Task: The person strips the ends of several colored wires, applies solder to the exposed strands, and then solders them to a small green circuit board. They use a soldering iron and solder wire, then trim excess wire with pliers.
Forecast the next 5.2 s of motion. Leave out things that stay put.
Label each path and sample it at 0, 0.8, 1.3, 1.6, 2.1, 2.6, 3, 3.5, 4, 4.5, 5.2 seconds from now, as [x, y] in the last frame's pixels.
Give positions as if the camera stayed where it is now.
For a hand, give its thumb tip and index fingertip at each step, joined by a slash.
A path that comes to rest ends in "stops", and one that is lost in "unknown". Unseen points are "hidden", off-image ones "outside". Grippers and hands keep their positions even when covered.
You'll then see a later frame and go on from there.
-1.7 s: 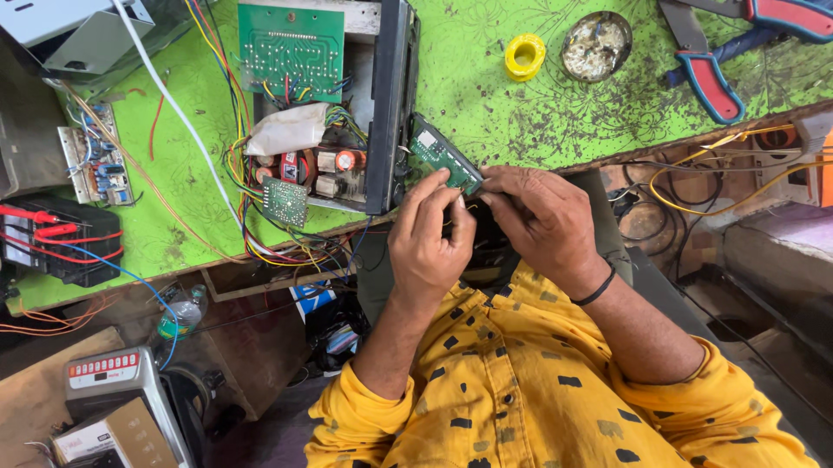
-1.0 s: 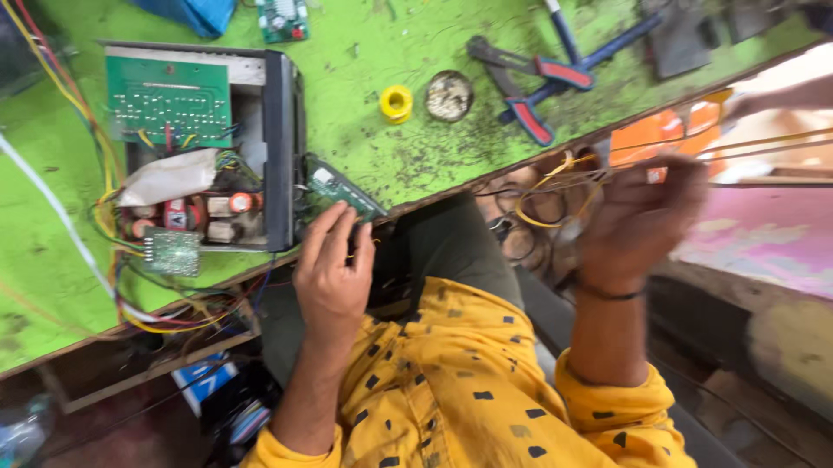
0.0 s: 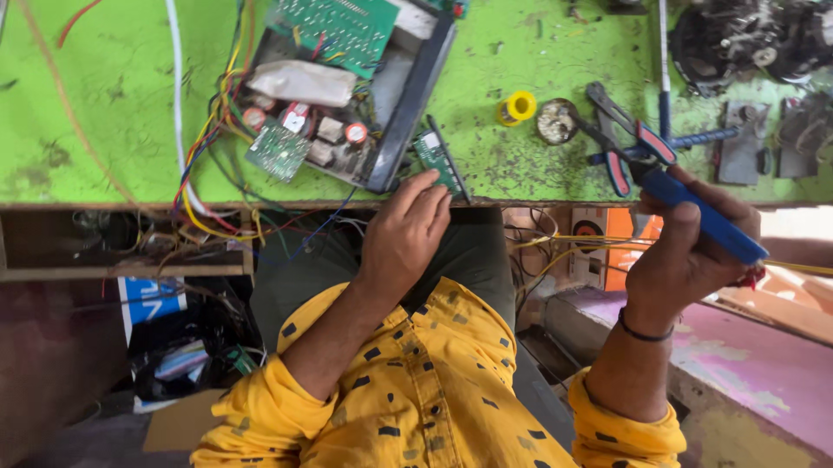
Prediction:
blue-handled soldering iron: [677, 198] [596, 240] [573, 234] [570, 236] [571, 238] [568, 239] [570, 234] [581, 242] [563, 246] [572, 239] [581, 242]
left hand: [447, 202]/[443, 187] [453, 207]/[443, 194] [453, 211]/[444, 199] [452, 212]/[441, 200] [451, 210]/[440, 200] [452, 212]/[442, 199] [452, 212]/[442, 200] [450, 214]/[438, 210] [448, 212]/[443, 193] stops
right hand: [696, 203]/[706, 196] [603, 254]/[631, 233] [580, 245]/[604, 224] [577, 242]/[600, 223] [579, 239]/[600, 225] [574, 241]/[596, 227] [574, 236]/[596, 218] [596, 243]/[614, 231] [569, 248]/[589, 238] [576, 236]/[597, 228] [593, 237]/[610, 245]

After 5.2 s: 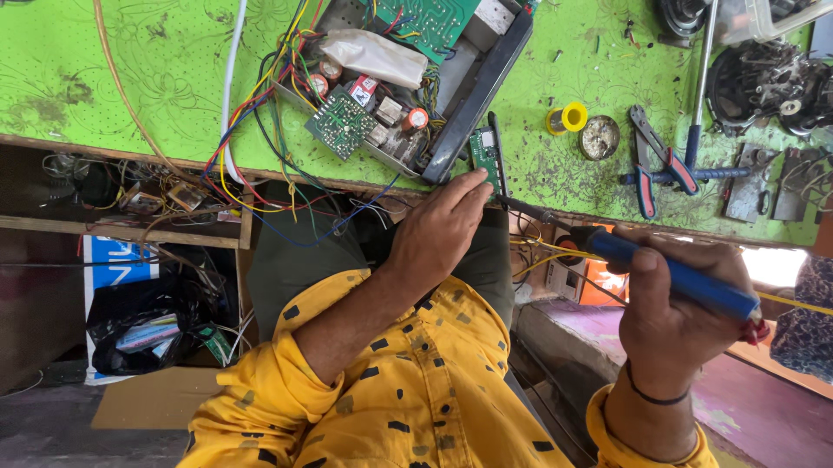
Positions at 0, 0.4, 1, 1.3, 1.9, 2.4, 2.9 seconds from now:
blue-handled soldering iron: [630, 256] [629, 262] [624, 259] [631, 256] [635, 253] [629, 262] [650, 281]
right hand: [648, 254]/[660, 263] [650, 255]/[662, 263] [650, 257]/[653, 260] [656, 251]/[664, 254] [650, 246]/[661, 248] [637, 257]/[651, 255] [670, 288]/[677, 284]

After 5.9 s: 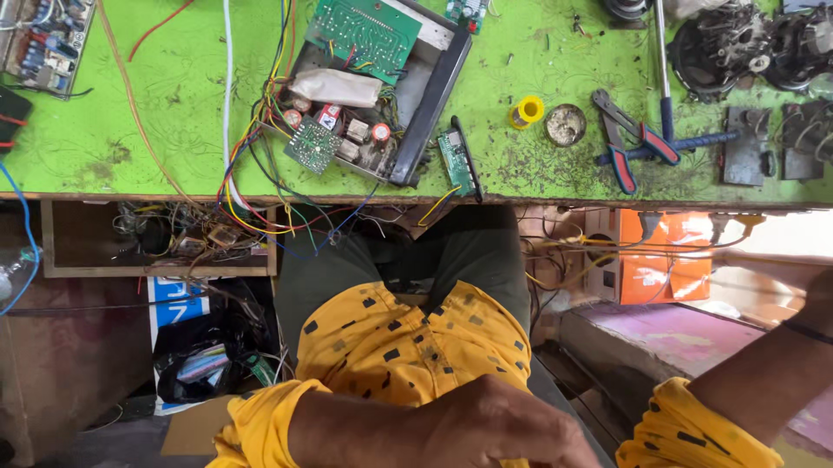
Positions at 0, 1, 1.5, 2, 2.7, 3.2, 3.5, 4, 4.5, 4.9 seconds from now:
small green circuit board with black faceplate: [459, 160] [459, 160] [459, 160] [495, 133] [488, 144] [442, 78] [448, 67] [459, 70] [472, 76] [474, 71]
yellow and dark blue wire pair: [437, 207] [419, 216] [448, 203] [482, 189] [486, 177] [484, 116] [485, 160] [479, 112] [494, 122] [495, 131]
left hand: outside [415, 263]/[401, 236] [431, 209]/[446, 175] [488, 130]/[492, 114] [481, 166]/[510, 128] [449, 103]/[470, 72] [462, 102]/[477, 59] [480, 101]/[476, 65] [483, 119]/[500, 64] [486, 112]/[500, 64]
right hand: outside/[828, 235] [489, 162]/[497, 158] [430, 209]/[417, 205] [502, 169]/[487, 164] [482, 171]/[495, 171] [472, 126]/[511, 86] [477, 102]/[471, 102] [486, 110]/[482, 117] [492, 126]/[497, 121] [501, 131]/[499, 133]

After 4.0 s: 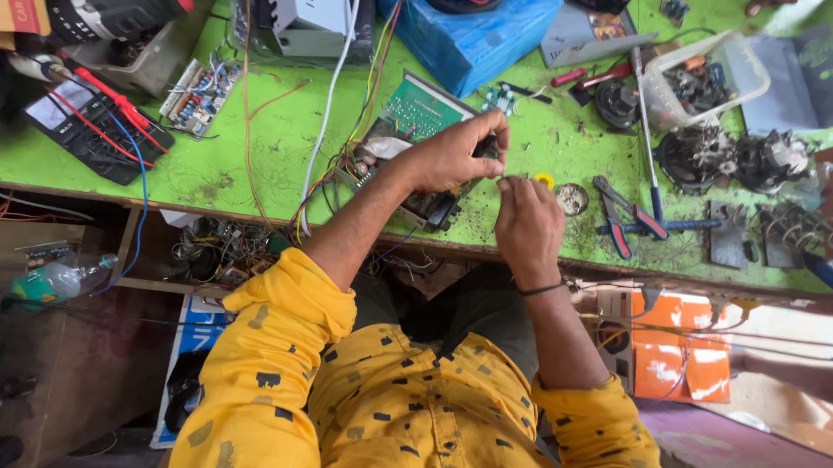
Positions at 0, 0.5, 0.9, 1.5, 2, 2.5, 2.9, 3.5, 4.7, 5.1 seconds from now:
small green circuit board with black faceplate: [488, 149] [498, 155] [499, 152] [497, 152] [511, 163] [503, 159] [508, 164] [505, 164] [497, 191] [497, 191]
yellow and dark blue wire pair: [501, 179] [512, 189] [513, 196] [512, 204] [520, 239] [518, 230] [529, 240] [523, 245] stops
left hand: [502, 173]/[501, 148] [504, 187]/[519, 149] [507, 182]/[519, 149] [507, 188]/[527, 148] [513, 196]/[532, 161] [511, 197]/[529, 159] [517, 197]/[529, 166] [509, 206]/[529, 167] [531, 228]/[529, 237] [531, 231]/[529, 237]
right hand: [506, 180]/[503, 187] [510, 195]/[515, 191] [518, 198]/[516, 200] [502, 205]/[515, 202] [515, 209]/[509, 209] [517, 201]/[510, 210] [529, 198]/[524, 213] [525, 205]/[521, 221] [517, 251]/[516, 246] [521, 260]/[523, 260]

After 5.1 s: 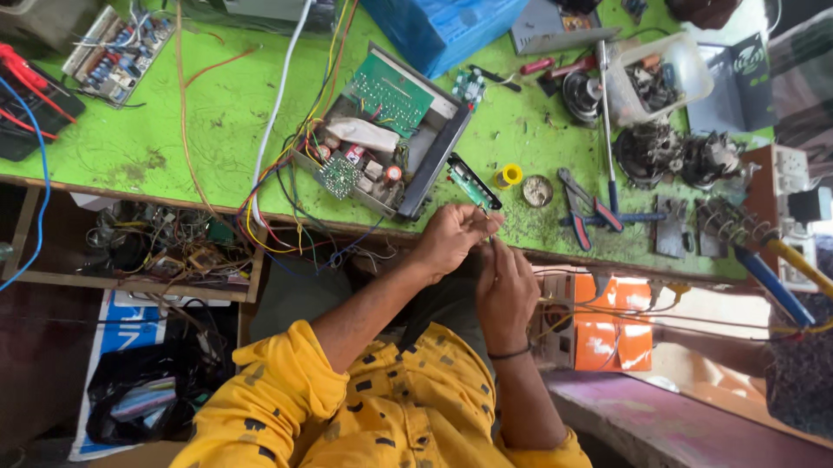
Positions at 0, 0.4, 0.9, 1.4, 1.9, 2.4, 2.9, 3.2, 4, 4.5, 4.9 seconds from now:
yellow and dark blue wire pair: [489, 234] [487, 237] [487, 238] [489, 239] [496, 241] [497, 251] [493, 240] stops
left hand: [497, 221]/[495, 227] [488, 232]/[485, 238] [492, 242]/[485, 246] [493, 245]/[491, 248] [500, 252]/[491, 254] [501, 252]/[492, 256] [504, 253]/[500, 256] [501, 258]/[500, 263] [507, 261]/[500, 257] stops
right hand: [488, 249]/[489, 250] [490, 247]/[477, 248] [495, 255]/[483, 262] [502, 257]/[489, 261] [502, 267]/[491, 266] [502, 269]/[497, 264] [502, 271]/[492, 276] [509, 265]/[501, 274] [500, 281]/[504, 268] [513, 272]/[504, 274] [514, 273]/[499, 277]

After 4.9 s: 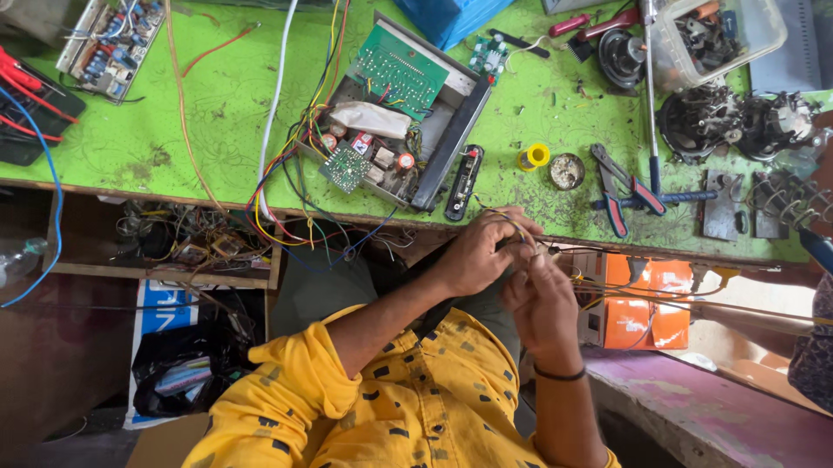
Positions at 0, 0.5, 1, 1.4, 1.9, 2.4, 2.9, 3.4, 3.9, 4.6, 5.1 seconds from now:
small green circuit board with black faceplate: [463, 183] [463, 183] [463, 183] [463, 183] [463, 183] [484, 180] [535, 155] [535, 155] [535, 155] [509, 172] [477, 154]
yellow and dark blue wire pair: [521, 229] [518, 230] [490, 241] [440, 246] [408, 255] [392, 202] [449, 187] [443, 171] [431, 170] [418, 139] hidden
left hand: [533, 250]/[527, 247] [536, 257]/[534, 255] [505, 259]/[508, 259] [459, 274]/[462, 270] [387, 288]/[384, 263] [347, 192]/[345, 186] [444, 176]/[433, 158] [405, 155]/[417, 146] [404, 154]/[416, 147] [386, 134]/[378, 129] [360, 139]/[351, 130]
right hand: [539, 263]/[523, 267] [541, 263]/[527, 267] [528, 269]/[511, 283] [530, 256]/[519, 247] [446, 199]/[477, 169] [467, 194]/[475, 160] [456, 202]/[460, 188] [455, 178]/[453, 172] [434, 166]/[438, 158] [477, 168]/[471, 151] [441, 170]/[463, 138]

